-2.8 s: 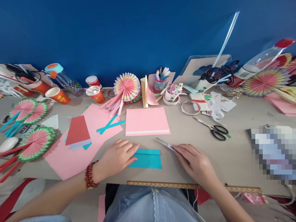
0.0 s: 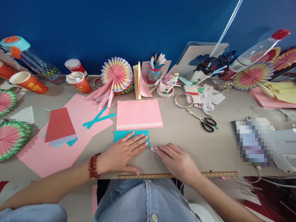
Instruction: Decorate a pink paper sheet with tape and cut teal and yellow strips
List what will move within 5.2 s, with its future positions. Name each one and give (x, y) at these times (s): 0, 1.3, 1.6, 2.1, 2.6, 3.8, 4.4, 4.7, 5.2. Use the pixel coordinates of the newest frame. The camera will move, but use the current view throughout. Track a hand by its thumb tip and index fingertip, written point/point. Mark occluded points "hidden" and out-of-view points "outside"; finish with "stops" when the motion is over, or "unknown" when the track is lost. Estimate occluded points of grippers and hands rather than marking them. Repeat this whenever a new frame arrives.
slim craft knife: (158, 151) (148, 151) (145, 152) (141, 151) (136, 152) (125, 159) (155, 153) (159, 149) (161, 145)
right hand: (164, 154)/(156, 150) (153, 155)/(147, 151) (149, 156)/(144, 152) (144, 154)/(140, 152) (137, 156)/(133, 152) (127, 163)/(123, 159) (162, 157)/(153, 152) (165, 152)/(157, 146) (167, 149)/(159, 143)

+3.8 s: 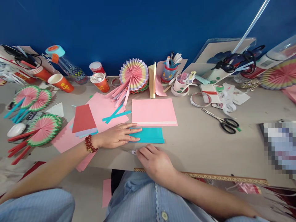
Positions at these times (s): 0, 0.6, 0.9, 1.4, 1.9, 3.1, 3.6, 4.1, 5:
teal paper sheet: (147, 134) (149, 134) (147, 138) (148, 137) (149, 137) (151, 142) (151, 142) (147, 145) (154, 152)
slim craft knife: (140, 154) (170, 150) (174, 146) (176, 143) stops
teal paper strip: (148, 141) (150, 141) (147, 144) (149, 143) (149, 143) (151, 147) (152, 146) (147, 136) (118, 115)
left hand: (129, 141)/(141, 142) (141, 142)/(139, 141) (139, 140)/(137, 140) (140, 144)/(140, 144) (142, 144)/(143, 140) (147, 147)/(145, 146) (146, 144)/(146, 148) (135, 134)/(140, 133) (146, 156)/(147, 156)
right hand: (142, 157)/(138, 154) (178, 154)/(169, 148) (181, 150)/(173, 143) (183, 147)/(175, 141) stops

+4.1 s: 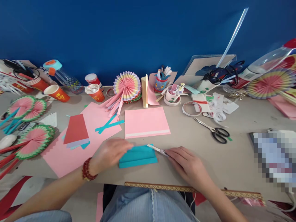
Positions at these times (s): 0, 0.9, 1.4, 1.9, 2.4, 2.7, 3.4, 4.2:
teal paper sheet: (138, 157) (145, 165) (147, 164) (146, 155) (145, 155) (145, 154) (147, 157) (145, 158)
slim craft knife: (166, 154) (168, 153) (171, 151) (173, 151) (174, 152) (171, 153) (173, 156) (165, 157)
teal paper strip: (137, 147) (110, 126) stops
left hand: (125, 145)/(131, 144) (137, 168)/(138, 168) (144, 168)/(144, 155) (140, 153)/(147, 147) (142, 150)/(146, 146) (142, 150)/(146, 147) (148, 180)/(157, 150) (149, 178)/(157, 149)
right hand: (172, 158)/(165, 152) (174, 157)/(165, 150) (178, 156)/(170, 150) (180, 154)/(172, 148) (180, 156)/(172, 150) (178, 158)/(170, 152) (179, 159)/(168, 155) (170, 160)/(162, 157)

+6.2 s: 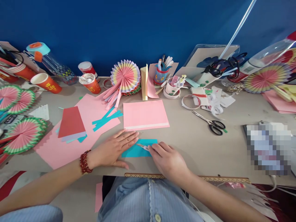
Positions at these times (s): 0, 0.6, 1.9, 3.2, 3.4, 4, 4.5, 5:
teal paper sheet: (140, 149) (139, 149) (138, 149) (140, 149) (142, 151) (169, 135) (200, 83) (190, 87)
slim craft knife: (151, 149) (148, 149) (142, 150) (179, 145) (183, 145) stops
teal paper strip: hidden hidden hidden (140, 141) (143, 142) (141, 126) (137, 121) (144, 138)
right hand: (152, 154)/(149, 150) (151, 153)/(146, 148) (143, 153)/(140, 149) (175, 145)/(172, 138) (160, 145)/(159, 143) (194, 130)/(185, 128) (218, 87)/(212, 86) (179, 116)/(172, 112)

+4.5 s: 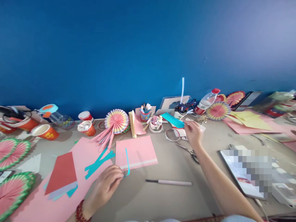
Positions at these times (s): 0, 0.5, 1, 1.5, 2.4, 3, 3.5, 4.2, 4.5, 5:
teal paper sheet: (173, 120) (168, 123) stops
slim craft knife: (169, 182) (169, 182) (174, 179) (191, 158) stops
pink paper sheet with tape: (136, 152) (136, 152) (136, 152) (137, 157) (147, 156) (148, 158) (146, 168) (147, 169) (147, 169) (146, 173)
teal paper strip: (128, 162) (134, 181) (133, 172) (132, 171) (112, 168) (109, 168) (124, 177) (134, 177) (143, 172) (142, 178)
left hand: (120, 177)/(124, 178) (126, 185)/(130, 188) (117, 167)/(123, 166) (120, 169)/(125, 168) (90, 172)/(97, 166) (93, 168)/(96, 164) (117, 175)/(124, 174) (129, 172)/(128, 177) (128, 170)/(129, 171) (126, 175)/(126, 179)
right hand: (185, 124)/(182, 122) (160, 154)/(155, 151) (168, 178)/(159, 175) (157, 166)/(150, 161) (152, 170)/(148, 165) (143, 176)/(139, 172) (138, 179)/(134, 168) (138, 176)/(141, 178) (154, 167)/(150, 166) (158, 185)/(152, 178)

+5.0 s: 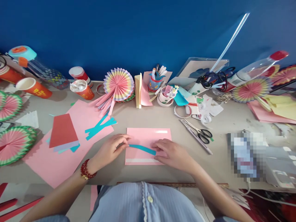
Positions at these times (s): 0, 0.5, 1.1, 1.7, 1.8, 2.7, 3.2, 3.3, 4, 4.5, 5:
pink paper sheet with tape: (148, 146) (150, 152) stops
teal paper strip: (142, 148) (139, 157) (144, 148) (145, 151) (145, 150) (141, 135) stops
left hand: (126, 144)/(126, 147) (129, 149)/(131, 150) (130, 144)/(131, 145) (130, 149)/(132, 148) (130, 148)/(130, 149) (127, 132)/(127, 132) stops
right hand: (158, 155)/(152, 149) (140, 151)/(135, 153) (151, 150)/(146, 146) (154, 151)/(149, 151) (154, 150)/(149, 149) (153, 133)/(151, 135) (152, 133)/(151, 134) stops

